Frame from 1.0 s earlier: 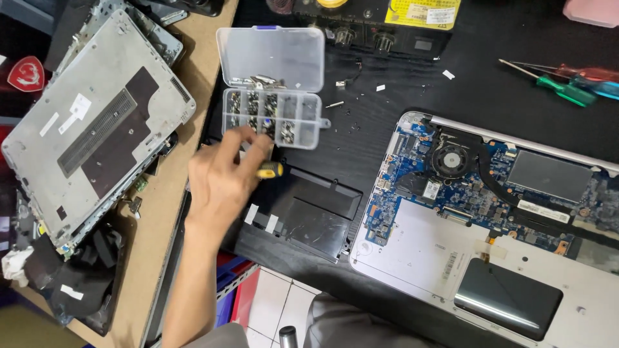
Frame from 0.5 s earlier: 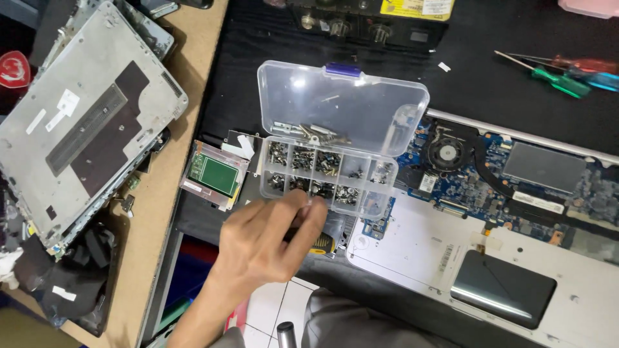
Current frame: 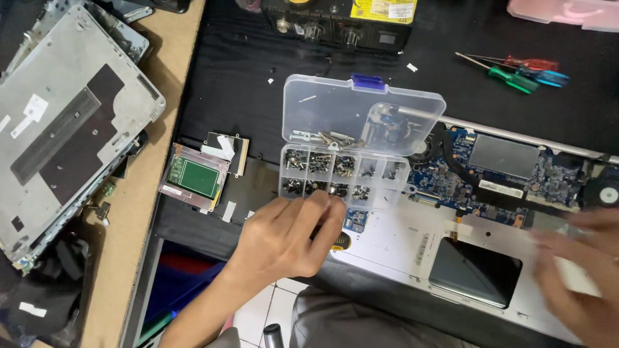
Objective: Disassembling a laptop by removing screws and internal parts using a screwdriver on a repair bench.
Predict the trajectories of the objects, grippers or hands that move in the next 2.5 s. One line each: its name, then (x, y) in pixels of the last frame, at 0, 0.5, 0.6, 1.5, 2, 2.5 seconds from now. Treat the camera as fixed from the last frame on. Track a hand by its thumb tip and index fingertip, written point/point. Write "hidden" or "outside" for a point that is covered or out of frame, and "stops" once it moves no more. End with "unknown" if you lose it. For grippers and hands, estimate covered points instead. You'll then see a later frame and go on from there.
clear plastic screw organizer box: (352, 150) (350, 156) (350, 154) (332, 150) (347, 156) (345, 156)
right hand: (543, 259)/(535, 224) (399, 176)/(404, 176) (395, 171)/(403, 173) (384, 168)/(386, 169) (397, 194)/(378, 184) (397, 204)/(380, 177)

